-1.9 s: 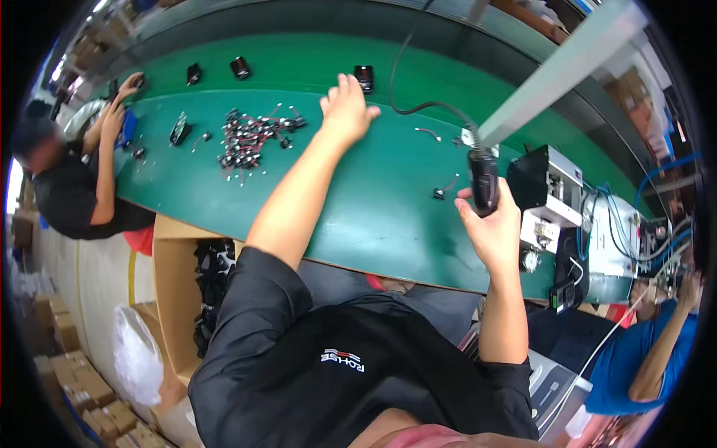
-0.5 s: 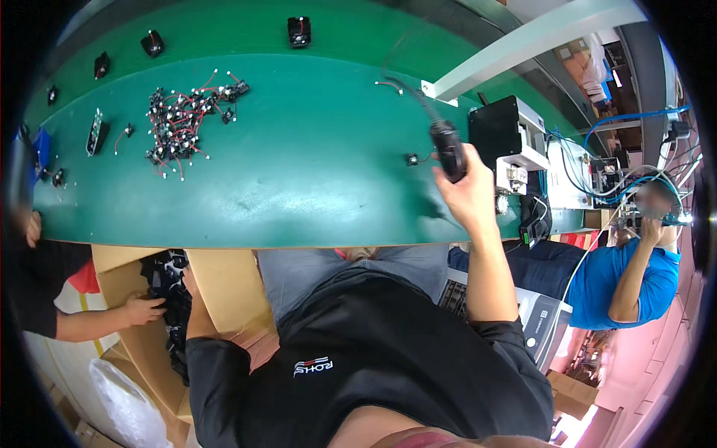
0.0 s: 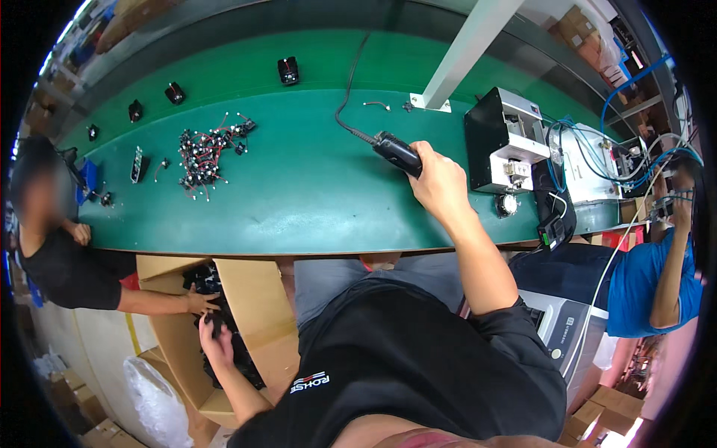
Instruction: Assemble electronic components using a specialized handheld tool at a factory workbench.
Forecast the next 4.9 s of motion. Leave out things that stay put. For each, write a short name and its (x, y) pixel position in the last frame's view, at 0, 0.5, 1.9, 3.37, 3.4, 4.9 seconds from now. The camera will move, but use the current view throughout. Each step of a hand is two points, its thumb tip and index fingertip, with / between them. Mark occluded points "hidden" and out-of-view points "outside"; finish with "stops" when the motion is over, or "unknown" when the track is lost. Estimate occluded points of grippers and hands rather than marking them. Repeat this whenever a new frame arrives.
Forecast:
black corded electric screwdriver: (400, 156) (476, 169) (586, 182) (509, 174) (507, 173) (573, 161)
black plastic housing: (215, 325) (408, 199) (422, 176) (425, 202) stops
small black switch with red wire: (424, 175) (447, 190) (414, 188) (418, 212) stops
left hand: (208, 321)/(207, 313) (408, 233)/(416, 172) (419, 206)/(417, 182) (421, 232)/(423, 188) (422, 232)/(423, 188) (417, 228)/(421, 184)
right hand: (414, 173)/(415, 149) (455, 192)/(468, 169) (626, 205)/(585, 150) (551, 206)/(483, 137) (550, 205)/(482, 138) (610, 173)/(565, 133)

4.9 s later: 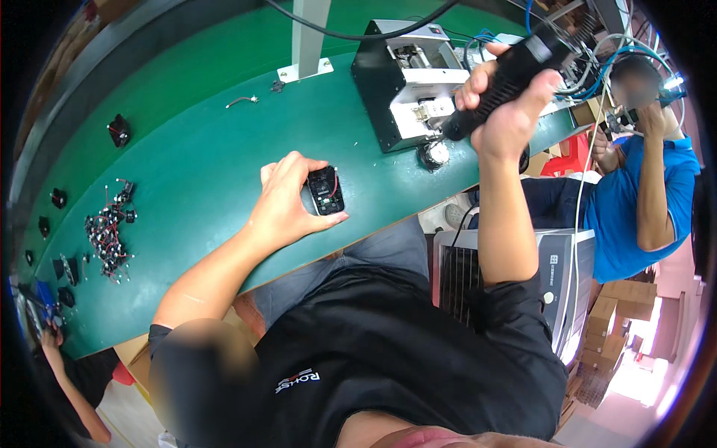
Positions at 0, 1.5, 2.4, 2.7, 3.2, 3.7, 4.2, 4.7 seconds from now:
black corded electric screwdriver: (510, 81) (382, 71) (121, 188) (160, 170) (324, 154) (391, 155) (435, 154) (378, 168)
black plastic housing: (326, 190) (207, 79) (140, 109) stops
black plastic housing: hidden hidden hidden hidden hidden (179, 382) (317, 172) (328, 182)
small black switch with red wire: hidden hidden hidden hidden (285, 201) (330, 192) (368, 182) (337, 185)
left hand: (338, 219)/(323, 168) (235, 91)/(201, 62) (221, 361)/(217, 360) (207, 329)/(198, 327) (207, 326)/(197, 320) (174, 390)/(161, 358) (338, 216)/(324, 126) (347, 200)/(328, 153)
right hand: (568, 86)/(489, 47) (493, 45)/(334, 21) (140, 197)/(126, 173) (176, 202)/(168, 180) (293, 204)/(292, 149) (341, 196)/(351, 148) (381, 183)/(399, 145) (347, 188)/(366, 157)

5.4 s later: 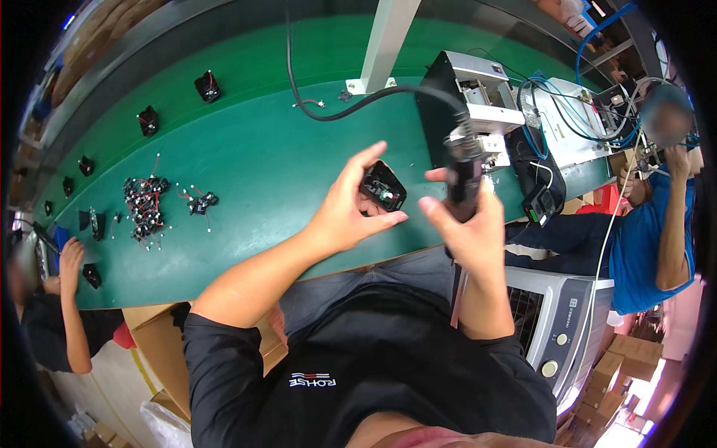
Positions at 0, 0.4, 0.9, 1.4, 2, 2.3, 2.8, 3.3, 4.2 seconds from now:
black corded electric screwdriver: (463, 181) (577, 137) (557, 112) (536, 176) (489, 172) (488, 173) (474, 183) (577, 127) (496, 174)
black plastic housing: (383, 186) (364, 171) (373, 173) (390, 206) stops
small black switch with red wire: (385, 194) (360, 182) (366, 184) (389, 215) stops
left hand: (394, 218)/(384, 152) (381, 200)/(368, 141) (383, 204)/(364, 144) (399, 237)/(395, 182) (401, 239)/(394, 184) (401, 239)/(395, 185) (399, 240)/(392, 185) (396, 231)/(390, 179) (398, 233)/(391, 179)
right hand: (427, 200)/(440, 178) (619, 151)/(581, 98) (598, 129)/(542, 76) (599, 230)/(521, 114) (553, 219)/(459, 119) (550, 219)/(455, 120) (513, 236)/(415, 155) (625, 160)/(572, 84) (562, 227)/(467, 119)

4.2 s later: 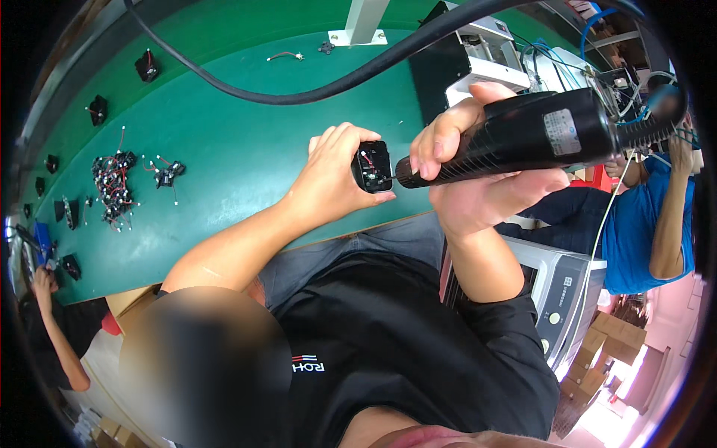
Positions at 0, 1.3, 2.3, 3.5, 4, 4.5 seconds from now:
black corded electric screwdriver: (506, 139) (508, 122) (153, 141) (237, 85) (319, 84) (444, 109)
black plastic housing: (373, 166) (370, 162) (178, 45) stops
small black switch with red wire: hidden hidden hidden (239, 119) (289, 129) (380, 158)
small black switch with red wire: hidden hidden hidden (247, 116) (262, 115) (262, 115)
left hand: (386, 197)/(378, 138) (371, 191)/(371, 136) (171, 305)/(169, 298) (202, 304)/(195, 306) (194, 319)/(199, 318) (163, 311)/(128, 225)
right hand: (577, 209)/(474, 72) (566, 175)/(462, 60) (181, 165)/(168, 130) (243, 131)/(221, 102) (289, 132)/(286, 84) (389, 160)/(403, 119)

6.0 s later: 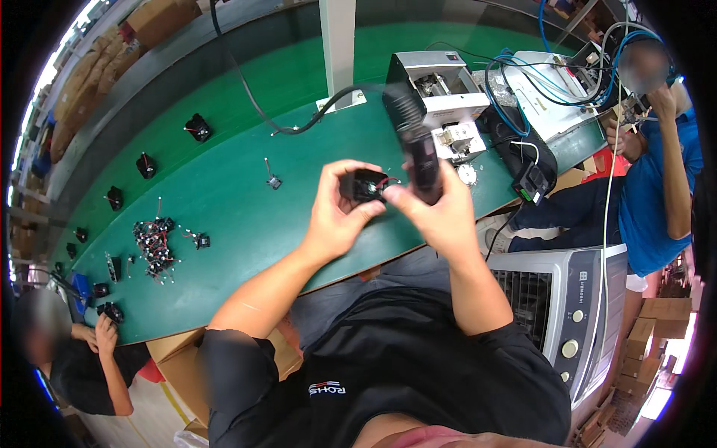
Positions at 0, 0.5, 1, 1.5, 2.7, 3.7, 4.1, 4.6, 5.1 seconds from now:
black corded electric screwdriver: (419, 155) (545, 104) (512, 114) (459, 154) (454, 154) (518, 92) (470, 156) (458, 162) (457, 164)
black plastic housing: (365, 186) (350, 176) (380, 201) (388, 211) stops
small black switch with red wire: (378, 188) (355, 182) (382, 208) (389, 219) (389, 218) (383, 216) stops
left hand: (382, 206)/(363, 167) (373, 199)/(349, 152) (391, 225)/(375, 175) (395, 237)/(386, 191) (396, 235)/(385, 191) (390, 236)/(395, 188) (390, 232)/(394, 187) (394, 233)/(396, 181) unknown
right hand: (392, 192)/(410, 173) (591, 122)/(531, 66) (572, 111)/(493, 74) (527, 180)/(416, 117) (522, 189)/(411, 127) (571, 94)/(503, 60) (553, 182)/(430, 109) (525, 186)/(419, 126) (523, 193)/(416, 130)

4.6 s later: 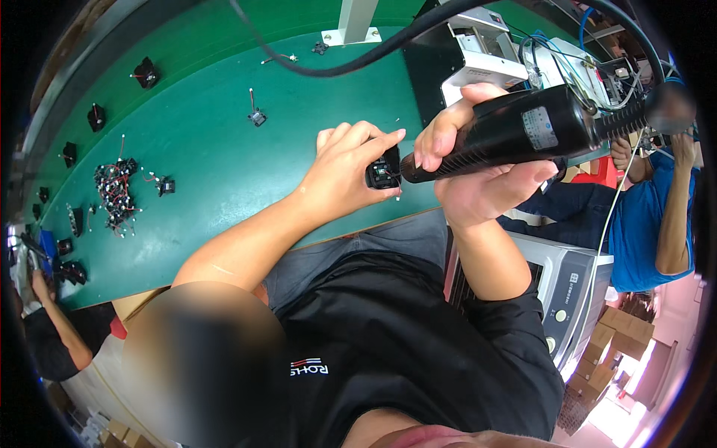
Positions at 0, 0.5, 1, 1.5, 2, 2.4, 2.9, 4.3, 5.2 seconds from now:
black corded electric screwdriver: (502, 133) (502, 136) (497, 126) (501, 141) (502, 136) (502, 139) (493, 135) (507, 77) (314, 64)
black plastic housing: (383, 167) (382, 165) (381, 164) (378, 159) (378, 160) (378, 161) (379, 161) (255, 36) hidden
right hand: (571, 184)/(460, 79) (569, 191)/(456, 82) (553, 176)/(449, 91) (558, 198)/(441, 90) (563, 187)/(449, 100) (559, 194)/(435, 100) (559, 186)/(428, 78) (577, 66)/(471, 19) (297, 99)/(296, 68)

